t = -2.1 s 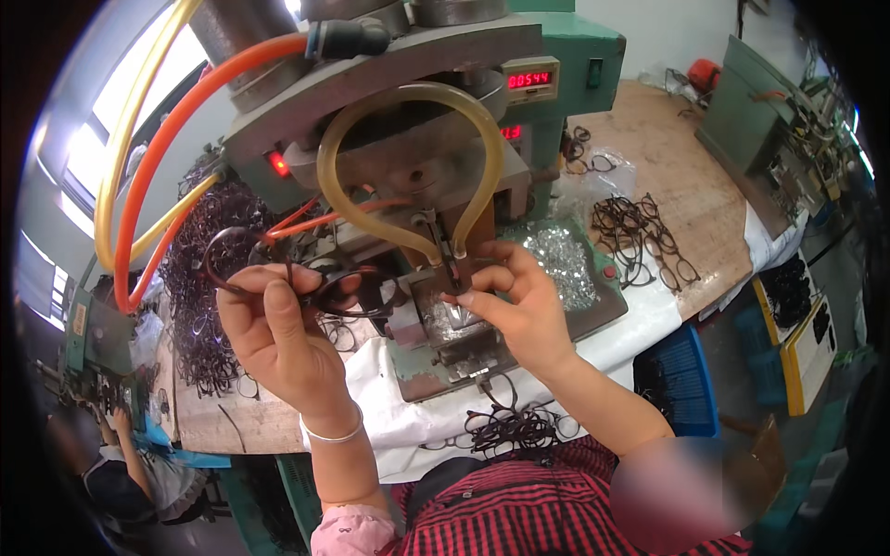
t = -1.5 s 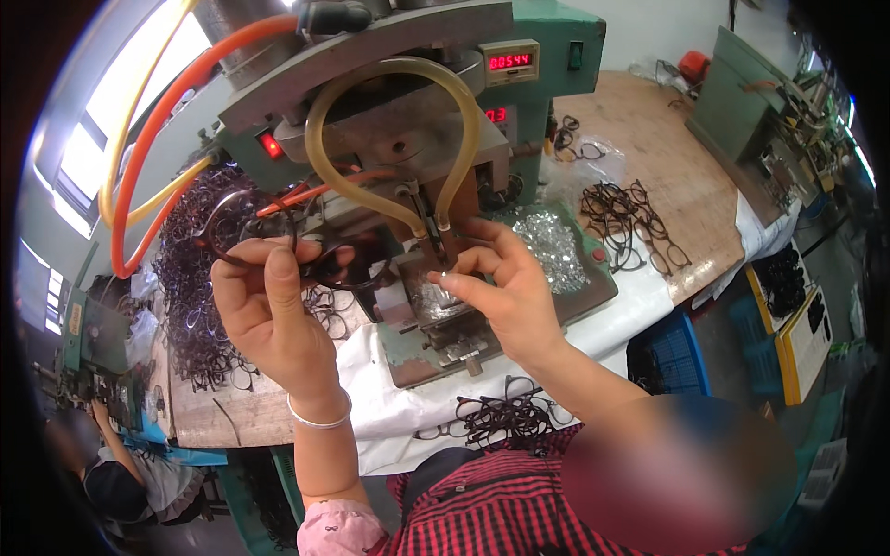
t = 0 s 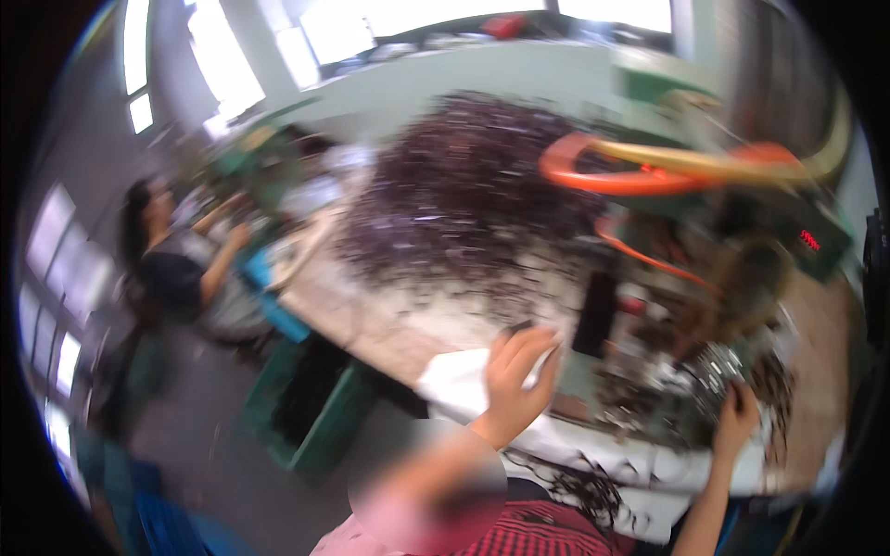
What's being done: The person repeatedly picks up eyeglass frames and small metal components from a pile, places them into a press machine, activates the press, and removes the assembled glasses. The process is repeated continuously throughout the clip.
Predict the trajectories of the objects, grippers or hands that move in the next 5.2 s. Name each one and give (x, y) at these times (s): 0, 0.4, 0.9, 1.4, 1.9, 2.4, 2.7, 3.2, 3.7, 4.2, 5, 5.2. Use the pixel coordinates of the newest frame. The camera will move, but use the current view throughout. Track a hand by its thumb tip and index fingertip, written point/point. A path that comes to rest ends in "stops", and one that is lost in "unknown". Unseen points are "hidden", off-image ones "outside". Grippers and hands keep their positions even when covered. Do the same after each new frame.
dark eyeglass frame: hidden hidden (503, 291) (637, 306) (686, 425) (679, 430) (679, 430) (679, 430) (679, 430) hidden hidden hidden
dark eyeglass frame: hidden hidden hidden hidden hidden hidden (507, 306) (510, 324) (623, 270) (659, 417) (669, 428) (669, 428)
left hand: (553, 355)/(553, 343) (521, 300)/(520, 298) (492, 290)/(497, 286) (602, 319)/(626, 322) (672, 392)/(678, 428) (495, 364)/(496, 363) (514, 326)/(505, 318) (503, 307)/(506, 315) (625, 296)/(605, 271) (628, 429)/(634, 427) (562, 393)/(577, 386) (487, 249)/(491, 247)
right hand: (730, 391)/(732, 382) (717, 386)/(718, 379) (681, 363)/(693, 340) (670, 391)/(691, 355) (719, 390)/(724, 389) (736, 410)/(739, 404) (707, 382)/(710, 373) (713, 369)/(715, 360) (673, 363)/(704, 325) (712, 393)/(723, 373) (728, 382)/(730, 376) (722, 370)/(727, 366)

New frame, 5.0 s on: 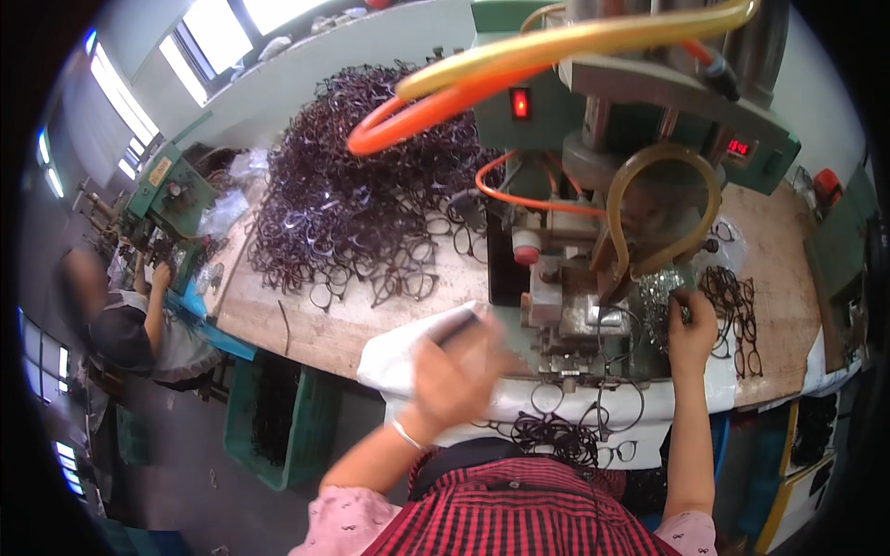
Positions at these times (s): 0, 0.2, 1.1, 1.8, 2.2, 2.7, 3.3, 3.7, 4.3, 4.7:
dark eyeglass frame: hidden hidden (361, 184) (364, 199) (377, 210) (371, 246) (461, 355) (617, 366) stops
left hand: (492, 348)/(504, 339) (389, 216)/(393, 213) (357, 187)/(348, 189) (361, 187)/(362, 189) (367, 206)/(375, 202) (362, 237)/(369, 235) (461, 391)/(447, 389) (598, 374)/(605, 376) (488, 350)/(499, 340) (410, 313)/(411, 309)
right hand: (679, 302)/(681, 295) (670, 290)/(675, 285) (616, 295)/(630, 259) (651, 345)/(671, 315) (407, 281)/(428, 221) (385, 241)/(397, 212) (604, 374)/(602, 370) (675, 324)/(679, 322) (691, 324)/(693, 314) (661, 317)/(665, 309)

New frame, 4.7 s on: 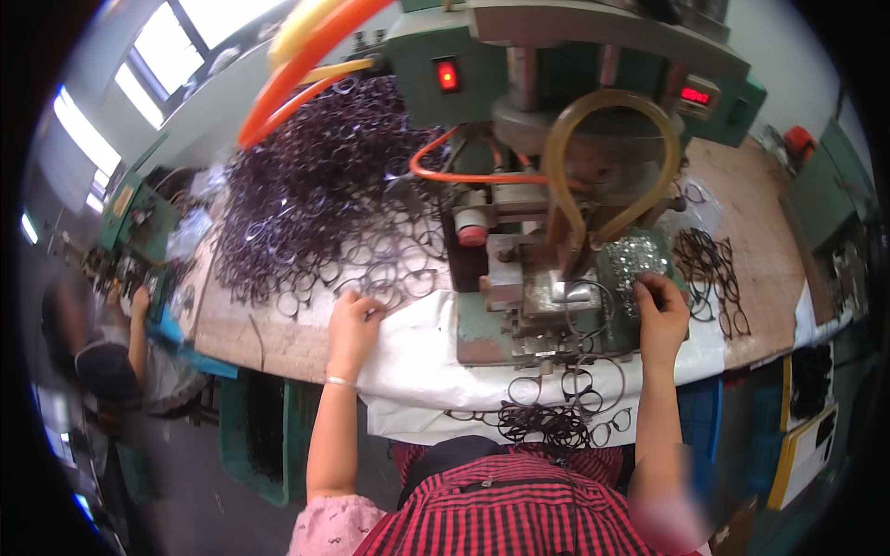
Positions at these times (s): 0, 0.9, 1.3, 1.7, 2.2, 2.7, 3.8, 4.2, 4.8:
dark eyeglass frame: (364, 291) (401, 259) (445, 264) (583, 341) (586, 346) (586, 346) hidden hidden hidden
dark eyeglass frame: hidden hidden hidden hidden hidden (374, 261) (421, 199) (554, 365) (569, 353)
left hand: (378, 312)/(378, 308) (372, 266)/(362, 257) (466, 286)/(454, 261) (570, 359)/(579, 365) (452, 369)/(452, 363) (391, 285)/(381, 278) (431, 214)/(423, 197) (558, 376)/(561, 380) (562, 384)/(573, 379)
right hand: (638, 289)/(640, 280) (577, 274)/(601, 223) (580, 317)/(594, 248) (646, 289)/(651, 286) (663, 302)/(666, 293) (645, 301)/(649, 296) (572, 275)/(586, 232) (649, 317)/(654, 310) (642, 276)/(648, 265)

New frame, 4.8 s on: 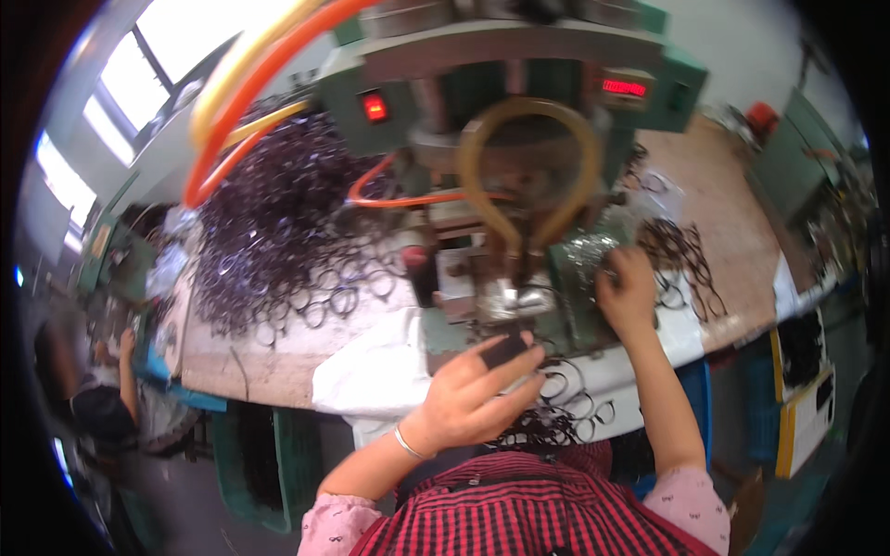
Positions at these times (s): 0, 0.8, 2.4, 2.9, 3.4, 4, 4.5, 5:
dark eyeglass frame: hidden (351, 264) (546, 347) (554, 352) (554, 352) hidden hidden hidden
tangled bunch of dark eyeglass frames: hidden hidden hidden (350, 276) (340, 261) (394, 249) (448, 346) (548, 353)
left hand: (528, 385)/(537, 380) (355, 276)/(358, 273) (529, 384)/(537, 369) (342, 281)/(355, 273) (332, 260)/(331, 262) (346, 242)/(342, 226) (433, 355)/(415, 372) (538, 362)/(542, 362)
right hand: (605, 272)/(610, 260) (616, 309)/(615, 301) (620, 271)/(617, 263) (597, 284)/(597, 274) (551, 271)/(553, 257) (522, 277)/(536, 251) (531, 305)/(543, 264) (613, 277)/(616, 275)

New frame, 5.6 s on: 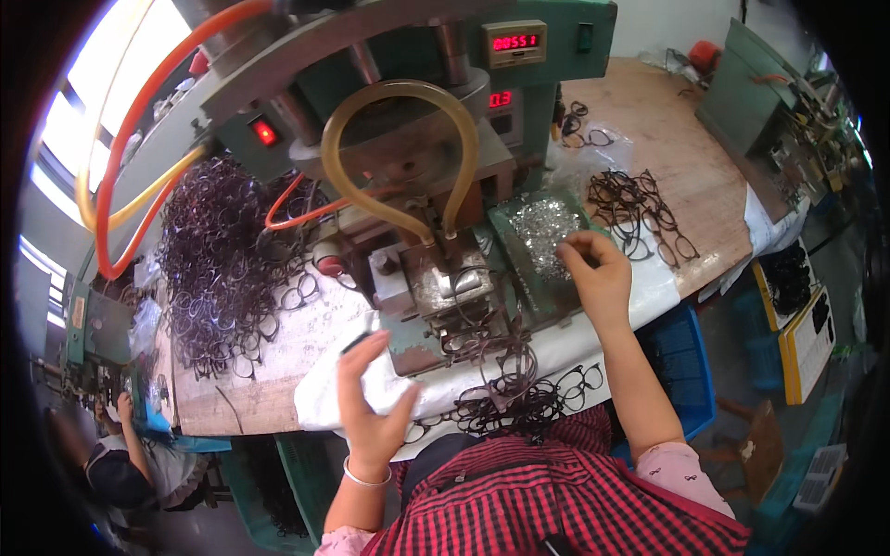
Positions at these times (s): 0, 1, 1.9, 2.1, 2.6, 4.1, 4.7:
tangled bunch of dark eyeglass frames: (498, 350) (498, 345) (335, 379) (493, 385) (499, 366) (498, 361) (488, 365)
left hand: (409, 382)/(379, 341) (508, 396)/(538, 356) (405, 330)/(393, 308) (509, 361)/(526, 354) (510, 337)/(527, 323) (477, 382)/(488, 375) (475, 342)/(478, 335)
right hand: (562, 249)/(563, 242) (457, 265)/(466, 219) (480, 292)/(442, 259) (552, 256)/(554, 235) (569, 233)/(572, 226) (469, 258)/(478, 215) (553, 249)/(558, 226)

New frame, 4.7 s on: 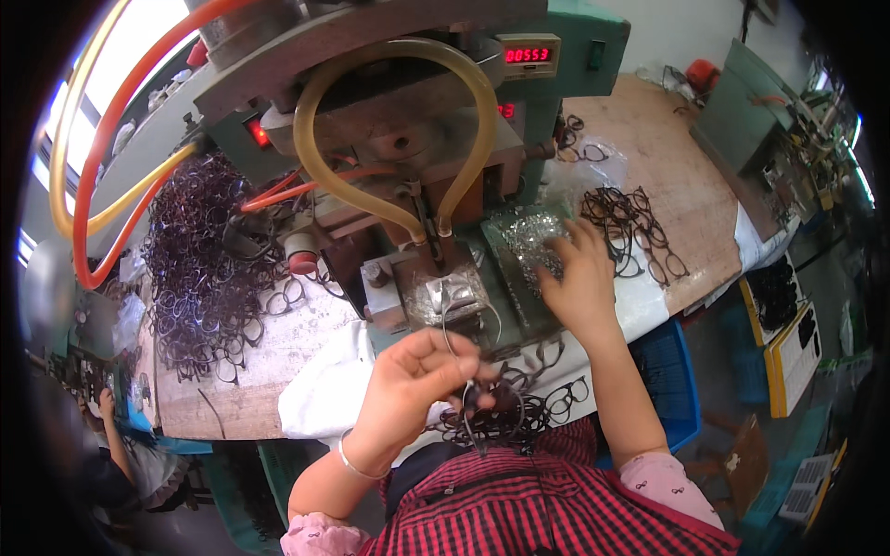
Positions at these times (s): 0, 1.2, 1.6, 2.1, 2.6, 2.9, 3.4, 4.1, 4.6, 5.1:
tangled bunch of dark eyeglass frames: (483, 382) (496, 370) (496, 370) (496, 370) hidden hidden hidden hidden hidden hidden
dark eyeglass frame: hidden (320, 286) (274, 315) (283, 257) (468, 362) (475, 359) (493, 360) (493, 360) (493, 360) hidden
dark eyeglass frame: hidden hidden hidden hidden hidden hidden hidden (308, 341) (261, 288) (482, 354)
left hand: (469, 359)/(473, 352) (318, 288)/(320, 275) (284, 319)/(293, 321) (303, 279)/(297, 239) (467, 345)/(502, 355) (474, 334)/(507, 344) (302, 335)/(299, 325) (288, 328)/(291, 331) (266, 327)/(258, 302) (458, 367)/(461, 376)
right hand: (547, 266)/(554, 243) (535, 274)/(532, 265) (523, 292)/(515, 267) (447, 284)/(460, 218) (564, 291)/(571, 279) (549, 266)/(552, 260) (570, 260)/(562, 252) (575, 284)/(573, 275) (453, 280)/(459, 239) (553, 272)/(555, 261)

